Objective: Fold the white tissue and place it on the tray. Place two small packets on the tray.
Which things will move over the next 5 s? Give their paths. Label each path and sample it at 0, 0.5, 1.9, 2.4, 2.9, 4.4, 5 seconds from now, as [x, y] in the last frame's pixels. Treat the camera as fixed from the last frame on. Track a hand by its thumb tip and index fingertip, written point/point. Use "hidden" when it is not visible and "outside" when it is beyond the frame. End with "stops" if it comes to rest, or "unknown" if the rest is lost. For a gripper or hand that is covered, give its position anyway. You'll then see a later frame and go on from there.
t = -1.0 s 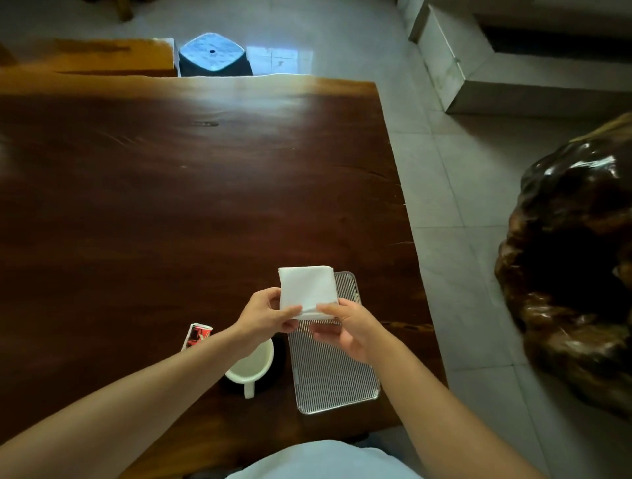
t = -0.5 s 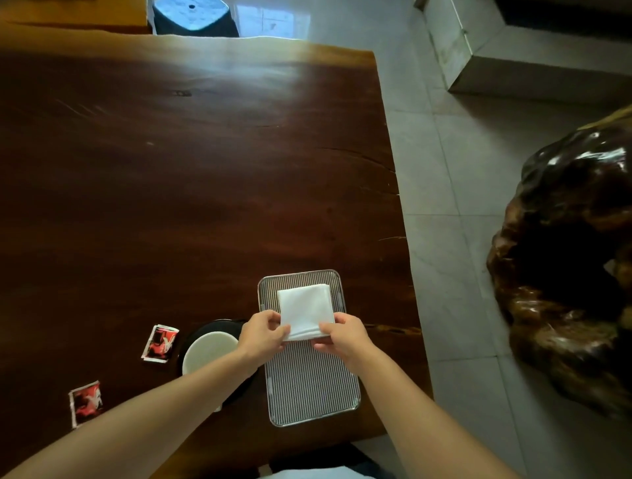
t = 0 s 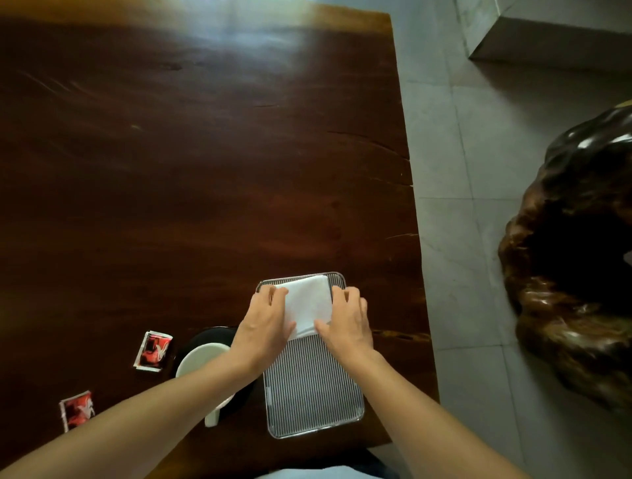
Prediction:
small red and black packet: [153, 352] [153, 352] [153, 352] [153, 352] [143, 358] [162, 293] [285, 278]
small red and black packet: [77, 412] [77, 412] [77, 412] [77, 412] [81, 413] [126, 301] [216, 319]
left hand: [292, 325]/[286, 297] [292, 325]/[295, 290] [237, 315]/[241, 295] [65, 363]/[70, 354] [57, 413]/[60, 388] [107, 302]/[104, 301] [278, 290]/[303, 286]
right hand: [319, 317]/[331, 290] [315, 316]/[312, 282] [262, 313]/[266, 309] [131, 351]/[132, 346] [130, 362]/[126, 348] [123, 290]/[131, 298] [301, 295]/[317, 295]

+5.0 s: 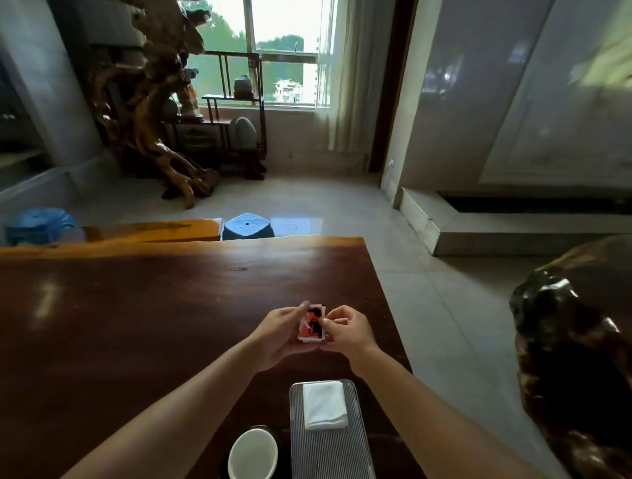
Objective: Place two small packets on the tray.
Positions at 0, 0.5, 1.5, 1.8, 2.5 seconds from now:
small red and black packet: [312, 324] [347, 372] [350, 459] stops
small red and black packet: [270, 369] [318, 377] [323, 452] stops
left hand: [310, 310]/[319, 315] [320, 375]/[331, 374] [319, 461]/[320, 438] [324, 471]/[318, 446] [329, 475]/[319, 449]
right hand: [319, 320]/[325, 323] [351, 368]/[348, 368] [353, 456]/[358, 449] [351, 469]/[349, 455] [355, 470]/[349, 458]

